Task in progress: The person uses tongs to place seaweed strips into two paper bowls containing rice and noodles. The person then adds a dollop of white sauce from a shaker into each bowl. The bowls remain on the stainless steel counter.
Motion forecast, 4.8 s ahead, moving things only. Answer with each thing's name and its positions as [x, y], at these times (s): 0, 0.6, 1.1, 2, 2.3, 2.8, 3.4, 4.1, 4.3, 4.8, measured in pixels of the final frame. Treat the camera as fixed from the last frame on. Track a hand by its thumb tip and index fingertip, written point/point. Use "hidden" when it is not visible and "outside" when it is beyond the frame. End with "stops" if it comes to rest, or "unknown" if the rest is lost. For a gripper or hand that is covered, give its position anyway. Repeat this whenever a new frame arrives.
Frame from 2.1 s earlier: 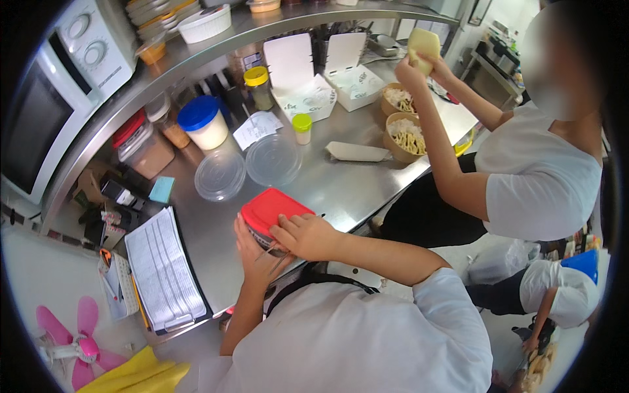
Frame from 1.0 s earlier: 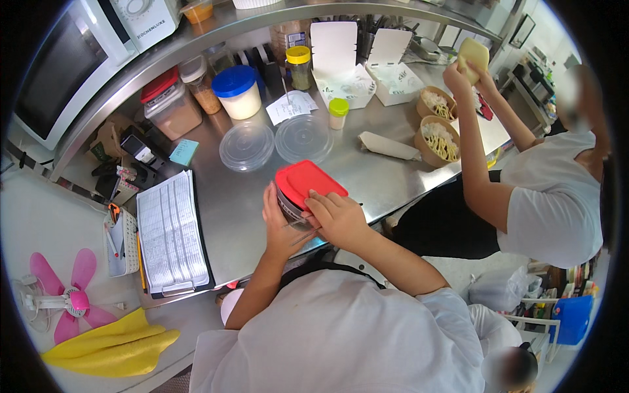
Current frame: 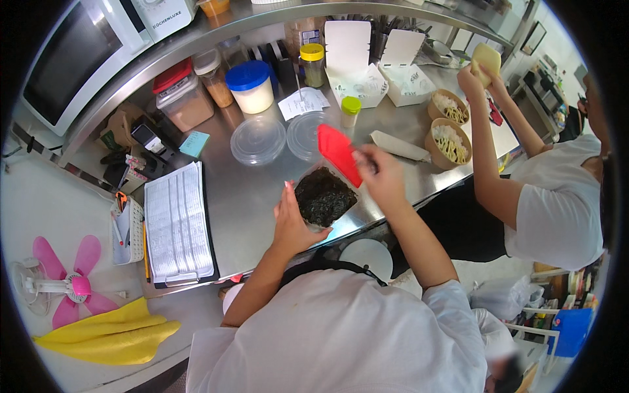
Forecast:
red plastic lid: [338, 152] [391, 128] stops
clear square container of seaweed: [323, 197] [324, 197] [331, 200] [341, 198] stops
metal tongs: [368, 163] [418, 167] [393, 185] [356, 189] [356, 192] [366, 189] [365, 185] [366, 192] [354, 191] [359, 194]
left hand: [327, 229]/[285, 182] [328, 230]/[286, 182] [331, 237]/[297, 183] [330, 235]/[311, 172] [332, 234]/[314, 173] [330, 234]/[311, 171] [331, 235]/[313, 172] stops
right hand: [354, 161]/[360, 152] [426, 148]/[416, 147] [386, 191]/[389, 172] [373, 202]/[370, 189] [378, 204]/[374, 194] [379, 197]/[380, 188] [380, 191]/[379, 183] [383, 202]/[381, 189] [373, 202]/[370, 188] [374, 204]/[374, 191]

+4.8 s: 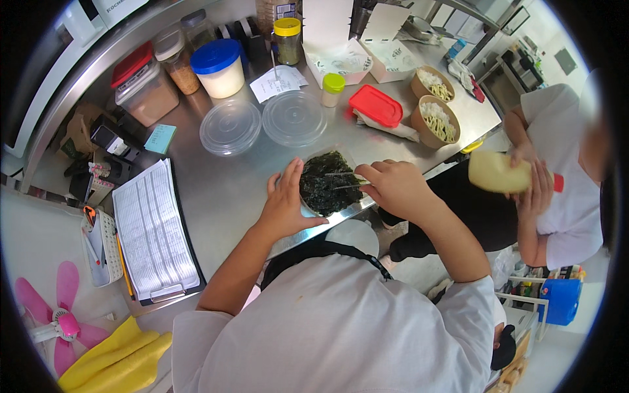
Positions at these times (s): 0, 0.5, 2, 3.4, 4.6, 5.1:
metal tongs: [349, 180] [349, 176] [452, 114] [458, 123] [401, 164] [363, 184]
right hand: [366, 190]/[365, 175] [363, 180]/[365, 174] [464, 116]/[465, 114] [471, 124]/[471, 123] [417, 170]/[413, 155] [373, 192]/[376, 183]

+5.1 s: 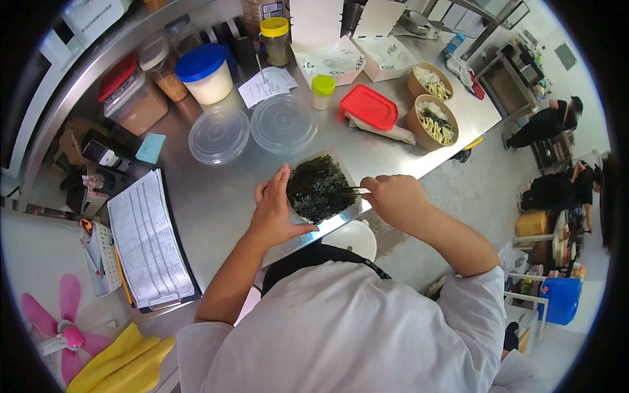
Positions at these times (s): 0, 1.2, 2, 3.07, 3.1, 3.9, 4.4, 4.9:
metal tongs: [356, 191] [468, 123] [452, 124] [454, 125] [454, 125] [431, 109] [446, 114] [436, 114]
bunch of seaweed strips: hidden [448, 108] [437, 118] hidden hidden hidden hidden hidden
right hand: [366, 199]/[369, 189] [481, 132]/[475, 131] [459, 126]/[458, 127] [463, 128]/[464, 130] [463, 128]/[464, 130] [448, 114]/[444, 112] [455, 120]/[454, 116] [446, 119]/[445, 116]

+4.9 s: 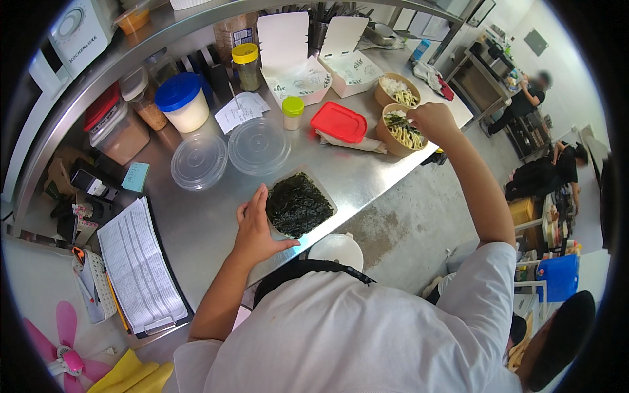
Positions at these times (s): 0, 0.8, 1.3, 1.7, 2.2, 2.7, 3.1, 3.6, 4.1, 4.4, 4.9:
metal tongs: [405, 121] [334, 192] [332, 190] [327, 196] [339, 199] [342, 195] [380, 169] [398, 113] [390, 108] [422, 98] [433, 85]
bunch of seaweed strips: hidden hidden hidden hidden hidden [320, 182] [359, 161] [387, 119] [388, 119] hidden hidden
right hand: [414, 124]/[414, 121] [345, 198]/[341, 186] [349, 193]/[351, 188] [336, 207]/[345, 202] [350, 206]/[352, 204] [357, 204]/[356, 197] [394, 180]/[389, 176] [410, 112]/[410, 109] [400, 104]/[397, 95] [435, 102]/[431, 94] [443, 92]/[437, 84]

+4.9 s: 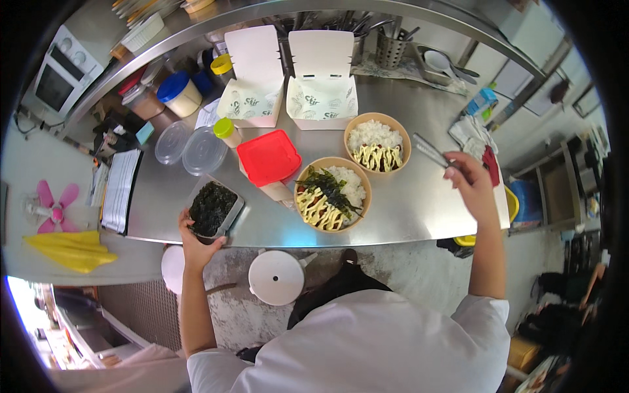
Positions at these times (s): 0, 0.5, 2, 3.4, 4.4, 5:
clear square container of seaweed: [214, 208] [230, 237] [400, 220] stops
metal tongs: [434, 153] [369, 192] [461, 188] [437, 213] [425, 198] [433, 202]
paper bowl of rice and noodles: [332, 195] [328, 193] [315, 184] stops
left hand: [222, 237]/[192, 219] [251, 268]/[205, 256] [381, 257]/[382, 208] [386, 255]/[386, 201] stops
right hand: [445, 170]/[444, 155] [356, 213]/[357, 211] [459, 209]/[463, 196] [455, 225]/[455, 211] [440, 207]/[436, 193] [450, 209]/[448, 201]

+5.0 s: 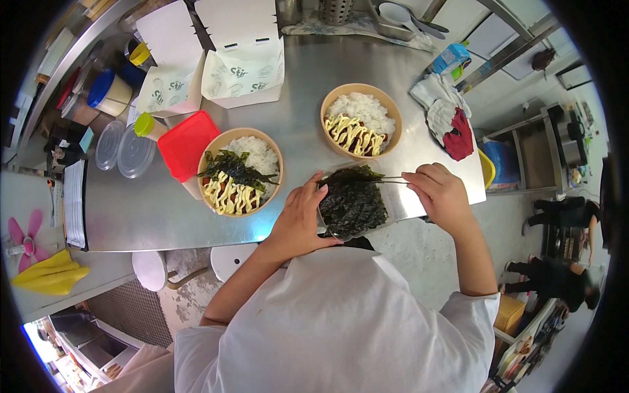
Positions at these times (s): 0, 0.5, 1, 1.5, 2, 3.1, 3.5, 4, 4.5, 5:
metal tongs: [389, 180] [395, 196] [409, 150] [398, 117] [393, 188] [373, 193] [384, 191] [402, 171] [401, 116] [405, 118]
bunch of seaweed strips: hidden [369, 189] [381, 142] [367, 112] [357, 186] hidden hidden hidden hidden hidden
bunch of seaweed strips: hidden hidden hidden hidden hidden hidden hidden [373, 170] [377, 116] [371, 117]
right hand: [411, 188]/[408, 179] [422, 198]/[418, 189] [436, 151]/[431, 144] [423, 114]/[417, 110] [414, 190]/[407, 179] [397, 197]/[395, 189] [414, 194]/[410, 186] [432, 174]/[427, 165] [428, 117]/[424, 111] [432, 119]/[427, 112]

